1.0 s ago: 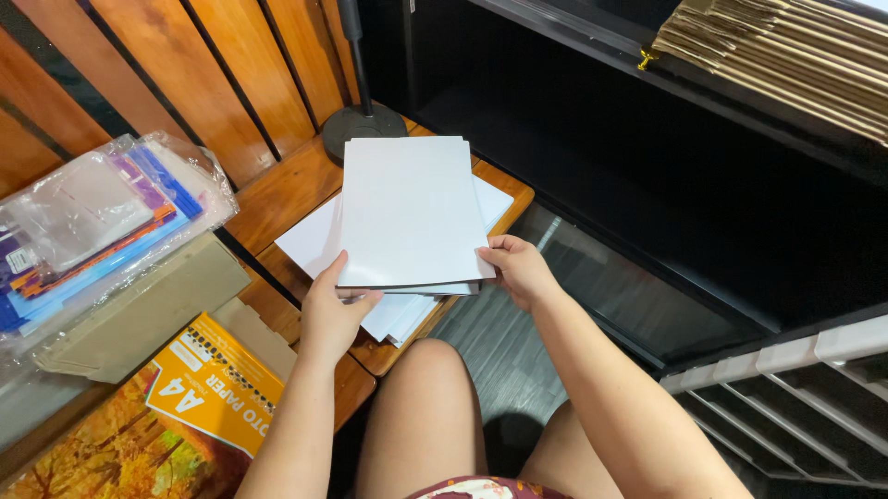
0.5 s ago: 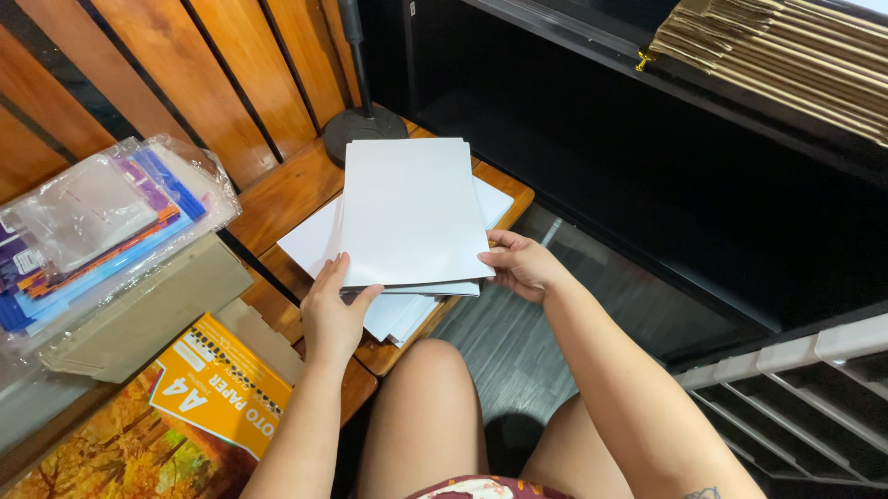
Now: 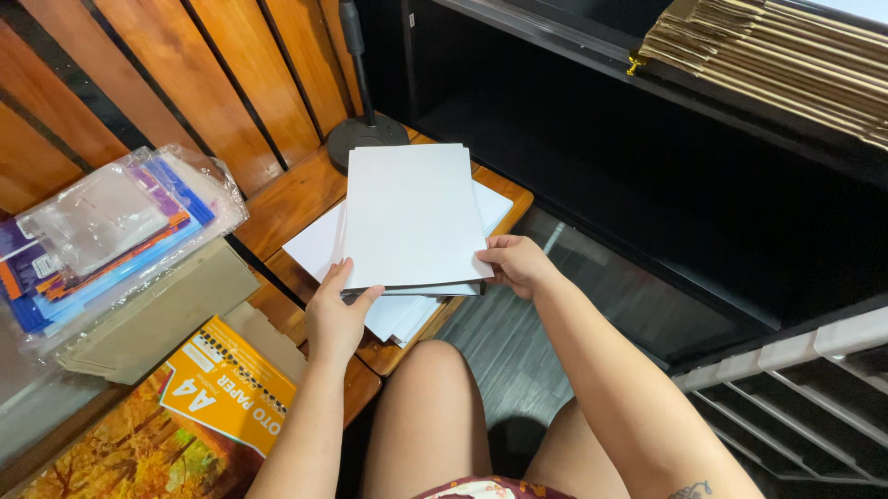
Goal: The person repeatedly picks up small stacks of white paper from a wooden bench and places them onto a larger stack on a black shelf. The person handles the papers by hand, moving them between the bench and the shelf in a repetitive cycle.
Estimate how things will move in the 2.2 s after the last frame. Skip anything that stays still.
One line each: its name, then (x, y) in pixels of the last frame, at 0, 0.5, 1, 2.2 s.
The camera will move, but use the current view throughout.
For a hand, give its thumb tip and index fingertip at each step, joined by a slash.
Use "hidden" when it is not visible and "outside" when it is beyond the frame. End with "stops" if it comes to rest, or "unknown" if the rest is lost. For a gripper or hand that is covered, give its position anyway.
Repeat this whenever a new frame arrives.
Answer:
thin stack of glossy white paper: (412, 216) (413, 216) (421, 185) outside
left hand: (380, 286)/(347, 262) (377, 285)/(345, 258) (370, 272)/(332, 237) outside
right hand: (473, 253)/(473, 248) (475, 256)/(474, 233) (495, 232)/(496, 203) outside

